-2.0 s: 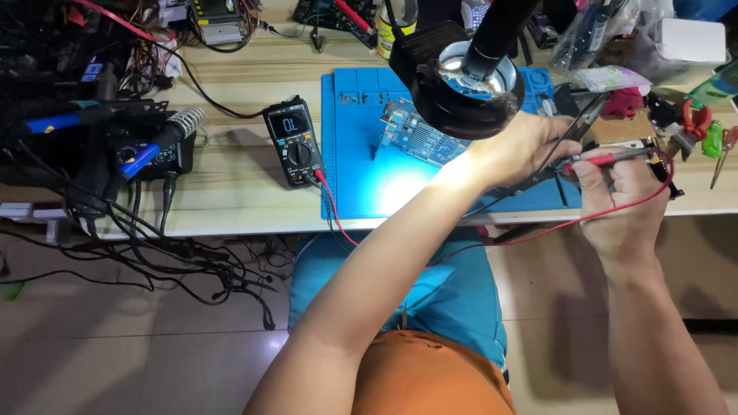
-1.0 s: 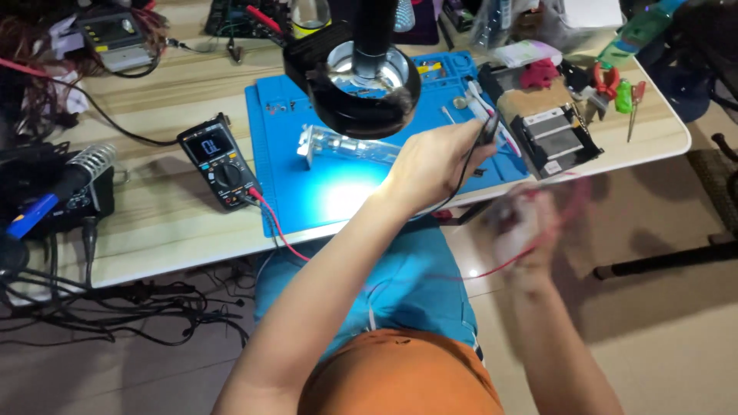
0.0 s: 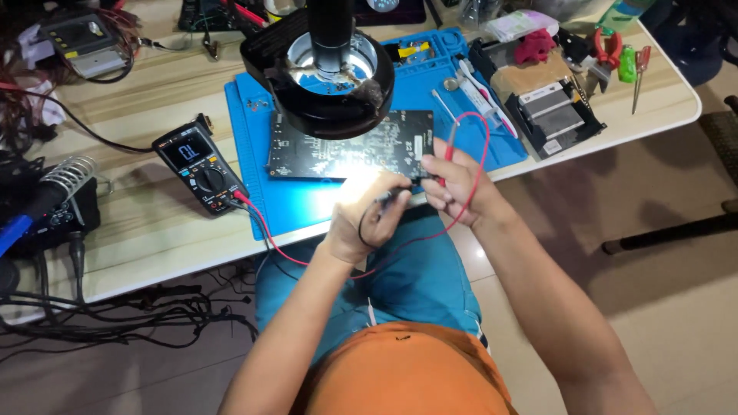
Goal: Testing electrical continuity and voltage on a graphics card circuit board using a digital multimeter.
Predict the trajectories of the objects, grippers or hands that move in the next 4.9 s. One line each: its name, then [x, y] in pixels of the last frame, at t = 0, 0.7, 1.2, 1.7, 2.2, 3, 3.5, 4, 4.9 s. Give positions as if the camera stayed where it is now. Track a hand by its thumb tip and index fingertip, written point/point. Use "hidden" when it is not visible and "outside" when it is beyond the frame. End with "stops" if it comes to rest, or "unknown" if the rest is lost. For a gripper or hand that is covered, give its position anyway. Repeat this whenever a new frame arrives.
red multimeter probe: [446, 164] [471, 151] [472, 162] [468, 170] [469, 173] [471, 175] [470, 174] [470, 174] [467, 165]
black multimeter probe: [398, 191] [390, 180] [397, 174] [397, 181] [398, 181] [402, 184] [403, 183] [404, 181] [396, 186]
left hand: [408, 194]/[412, 182] [406, 181]/[401, 171] [418, 177]/[412, 167] [418, 183]/[411, 171] stops
right hand: [421, 163]/[412, 148] [456, 144]/[444, 142] [456, 156]/[449, 153] [452, 166]/[448, 166] [453, 168]/[448, 168] [454, 165]/[450, 169] [454, 164]/[450, 168] [456, 164]/[449, 168] [451, 164]/[450, 160]

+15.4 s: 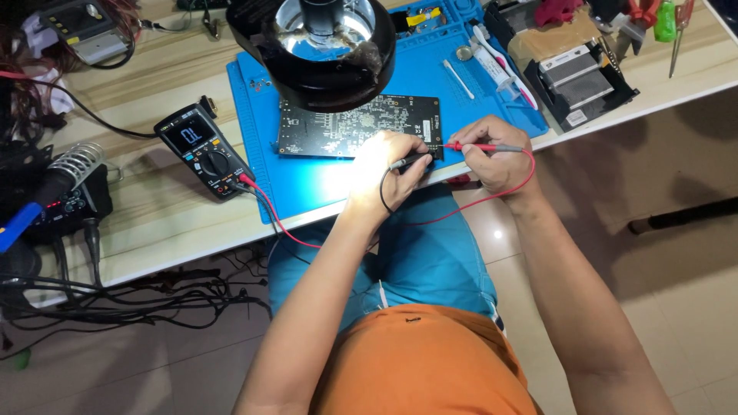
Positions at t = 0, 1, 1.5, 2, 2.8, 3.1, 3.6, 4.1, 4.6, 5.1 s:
graphics card circuit board: [360, 126] [360, 126] [360, 126] [360, 126] [361, 127] [361, 127] [356, 121] [343, 127] stops
red multimeter probe: [484, 148] [485, 148] [485, 148] [485, 151] [470, 136] [462, 119] [471, 98] [458, 115] [450, 118] [451, 115]
black multimeter probe: [407, 160] [411, 159] [410, 159] [415, 152] [270, 152] [276, 158] [272, 163] [262, 161] [262, 158] [179, 204]
left hand: [432, 159]/[427, 151] [429, 159]/[423, 154] [429, 159]/[424, 151] [432, 152]/[424, 147] [307, 154]/[280, 124] [306, 154]/[286, 126] [303, 157]/[283, 137] [307, 159]/[274, 134] [306, 152]/[275, 130] [237, 177]/[191, 173]
right hand: [463, 145]/[464, 146] [464, 145]/[463, 145] [463, 143]/[465, 145] [465, 145]/[465, 148] [438, 163]/[446, 123] [427, 158]/[440, 106] [440, 109]/[453, 79] [425, 125]/[433, 85] [421, 131]/[425, 96] [421, 130]/[426, 96]

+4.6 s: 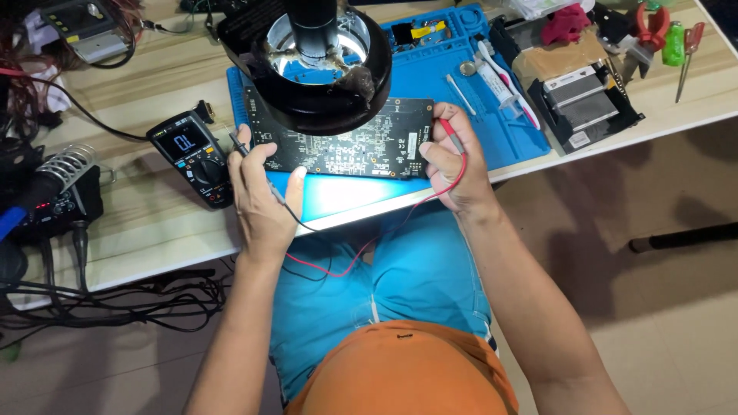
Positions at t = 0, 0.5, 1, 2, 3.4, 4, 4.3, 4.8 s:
graphics card circuit board: [339, 138] [343, 136] [346, 134] [345, 138] [298, 133] [296, 132] [292, 131] [286, 129]
digital multimeter: [196, 159] [196, 159] [197, 154] [170, 179] [167, 186] stops
red multimeter probe: [452, 136] [453, 133] [452, 129] [451, 126] [408, 127] [402, 130] [395, 129] [381, 131]
black multimeter probe: [257, 169] [167, 216] [164, 175] [150, 196] [344, 187] [346, 197] [330, 196] [324, 193]
left hand: [302, 165]/[272, 142] [229, 190]/[182, 185] [223, 152]/[154, 146] [195, 169]/[137, 178] [361, 205]/[363, 194] [364, 211]/[367, 197] [342, 209]/[343, 193] [336, 203]/[330, 195]
right hand: [421, 148]/[427, 112] [421, 147]/[428, 113] [423, 138]/[431, 109] [423, 135]/[426, 106] [385, 143]/[386, 113] [374, 138]/[380, 113] [370, 137]/[374, 108] [359, 140]/[362, 109]

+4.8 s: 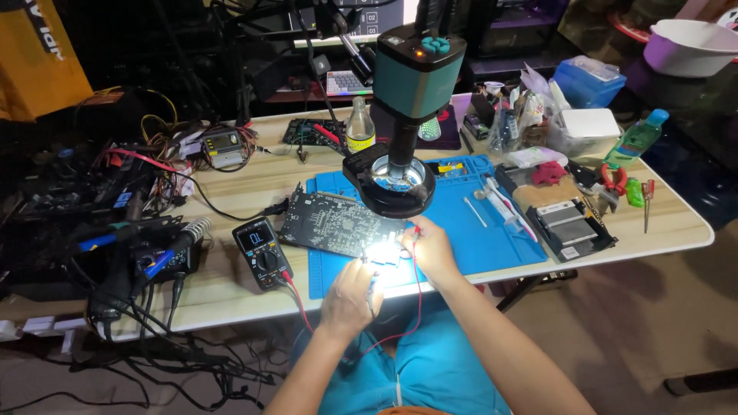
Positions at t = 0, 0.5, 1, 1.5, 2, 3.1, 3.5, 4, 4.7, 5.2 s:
black multimeter probe: [370, 273] [365, 270] [365, 271] [360, 271] stops
left hand: [379, 282]/[374, 276] [378, 282]/[371, 278] [376, 281]/[370, 279] [370, 282]/[362, 280] stops

